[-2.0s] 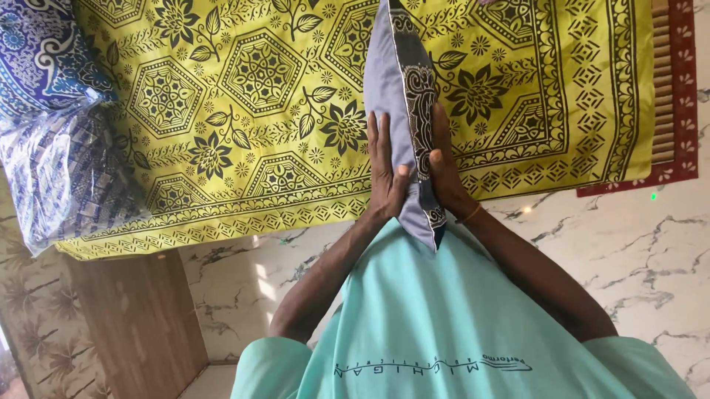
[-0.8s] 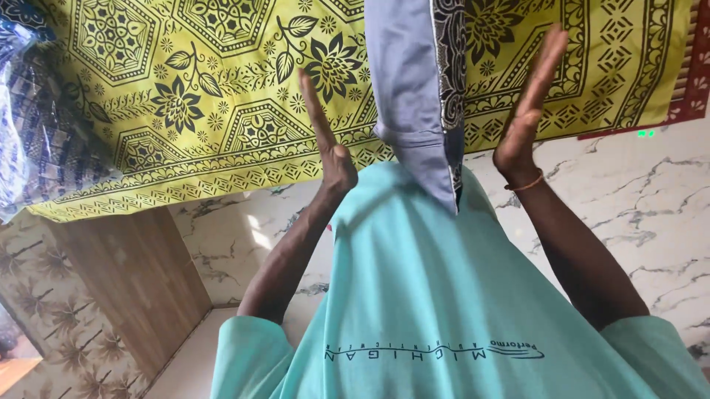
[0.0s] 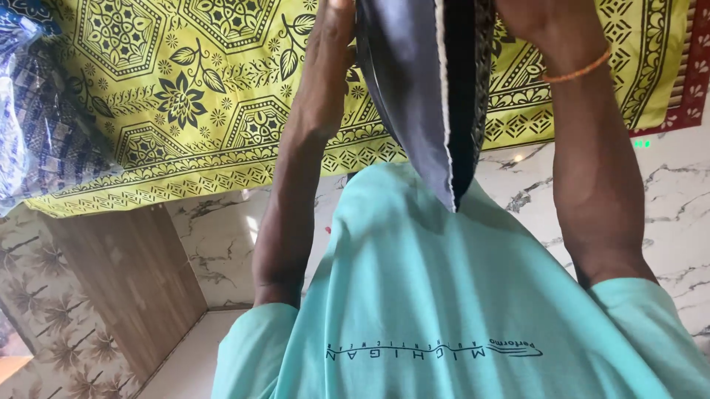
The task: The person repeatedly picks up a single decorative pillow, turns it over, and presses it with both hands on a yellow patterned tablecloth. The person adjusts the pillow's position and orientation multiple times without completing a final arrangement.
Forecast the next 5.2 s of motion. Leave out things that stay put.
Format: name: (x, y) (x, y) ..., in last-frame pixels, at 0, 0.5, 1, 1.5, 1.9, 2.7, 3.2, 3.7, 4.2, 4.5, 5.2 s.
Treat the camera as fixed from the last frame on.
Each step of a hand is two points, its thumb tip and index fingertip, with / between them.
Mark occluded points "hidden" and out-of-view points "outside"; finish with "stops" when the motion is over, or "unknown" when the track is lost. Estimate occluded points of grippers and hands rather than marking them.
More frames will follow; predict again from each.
lavender and black patterned pillow: (425, 67) (414, 76) (417, 90) (425, 90) (418, 85) (419, 65) (426, 73) (425, 81) (420, 51) (428, 61) (428, 51)
left hand: (336, 20)/outside (373, 75)/(362, 28) (366, 117)/(359, 68) (386, 122)/(375, 53) (354, 94)/(328, 36) outside outside (409, 14)/outside (323, 38)/outside (385, 49)/outside (348, 80)/(328, 38)

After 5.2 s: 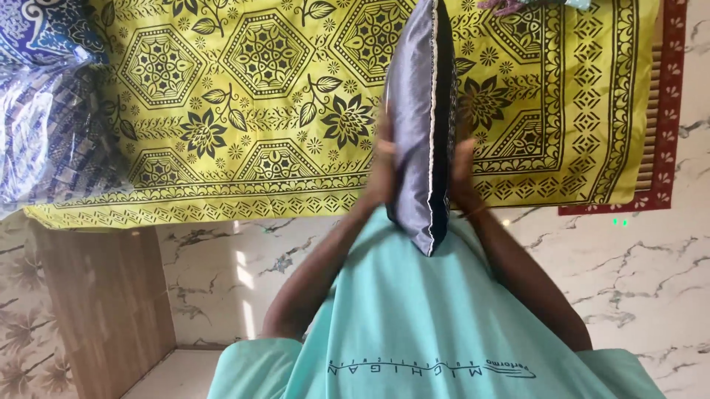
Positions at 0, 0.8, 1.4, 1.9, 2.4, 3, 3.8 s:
lavender and black patterned pillow: (422, 124) (422, 96) (409, 96) (397, 93) (408, 99) (427, 86) (426, 135)
left hand: (356, 140)/(342, 105) (407, 117)/(389, 76) (364, 146)/(351, 111) (361, 144)/(354, 108) (369, 145)/(377, 123) (404, 153)/(389, 97) (386, 153)/(372, 108)
right hand: (513, 141)/(516, 91) (447, 121)/(458, 79) (468, 140)/(470, 98) (485, 145)/(499, 106) (459, 135)/(467, 104) (474, 85)/(475, 51) (476, 147)/(487, 106)

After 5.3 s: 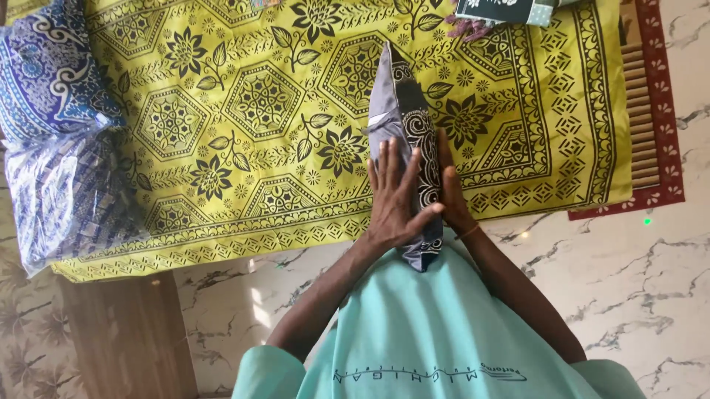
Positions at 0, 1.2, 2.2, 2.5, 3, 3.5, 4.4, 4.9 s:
left hand: (433, 201)/(401, 145) (398, 53)/(394, 50) (359, 179)/(362, 164) (333, 171)/(333, 148) (325, 155)/(313, 121) (342, 128)/(334, 85) (380, 100)/(381, 103) (381, 97)/(381, 101)
right hand: (452, 170)/(450, 128) (412, 278)/(400, 258) (434, 176)/(449, 142) (469, 165)/(476, 127) (490, 133)/(494, 96) (476, 112)/(481, 71) (405, 105)/(405, 94) (423, 100)/(419, 91)

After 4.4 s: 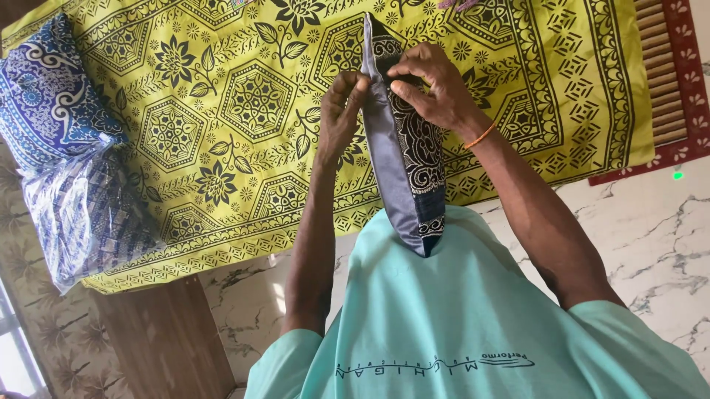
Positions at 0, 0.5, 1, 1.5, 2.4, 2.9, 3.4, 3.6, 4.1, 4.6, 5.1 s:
lavender and black patterned pillow: (404, 139) (401, 138) (400, 134) (400, 134) (409, 137) (398, 134) (399, 109) (396, 115) (407, 122) (397, 132) (404, 138)
left hand: (366, 86)/(368, 88) (367, 83)/(369, 86) (324, 112)/(309, 86) (331, 148)/(318, 118) (402, 166)/(374, 123) (371, 169)/(380, 149) (374, 146)/(365, 119) (346, 171)/(338, 136) (366, 155)/(366, 125) (371, 159)/(365, 142) (331, 152)/(315, 124)
right hand: (394, 88)/(393, 76) (414, 78)/(410, 69) (487, 99)/(491, 62) (466, 124)/(475, 79) (432, 181)/(438, 128) (440, 166)/(442, 127) (438, 136)/(439, 102) (470, 142)/(475, 99) (451, 141)/(450, 103) (433, 157)/(435, 122) (514, 107)/(521, 65)

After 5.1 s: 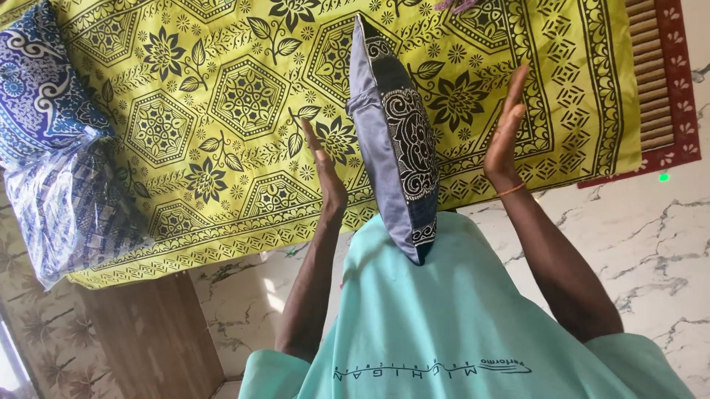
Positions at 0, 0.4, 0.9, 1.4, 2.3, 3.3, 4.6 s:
lavender and black patterned pillow: (394, 141) (394, 141) (394, 141) (394, 141) (403, 141) (396, 101) (405, 106)
left hand: (326, 151)/(310, 122) (339, 136)/(333, 108) (321, 121)/(313, 98) (332, 90)/(330, 58) (367, 132)/(355, 104) (388, 205)/(381, 94) (351, 167)/(342, 83)
right hand: (510, 112)/(517, 71) (473, 128)/(478, 86) (494, 90)/(496, 49) (478, 60)/(482, 17) (439, 117)/(443, 75) (478, 94)/(442, 20) (483, 94)/(458, 58)

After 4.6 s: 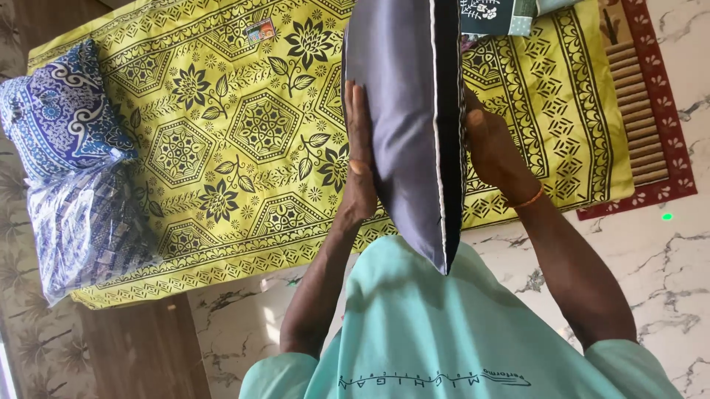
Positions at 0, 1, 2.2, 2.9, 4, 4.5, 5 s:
lavender and black patterned pillow: (406, 116) (399, 172) (399, 162) stops
left hand: (358, 165)/(352, 98) (345, 200)/(340, 161) (339, 128)/(317, 98) (333, 153)/(322, 115) (346, 190)/(334, 158) (268, 190)/(253, 166) (308, 176)/(301, 159)
right hand: (473, 110)/(452, 84) (441, 193)/(436, 149) (475, 99)/(478, 60) (490, 118)/(480, 70) (472, 171)/(482, 129) (571, 146)/(599, 106) (508, 145)/(522, 115)

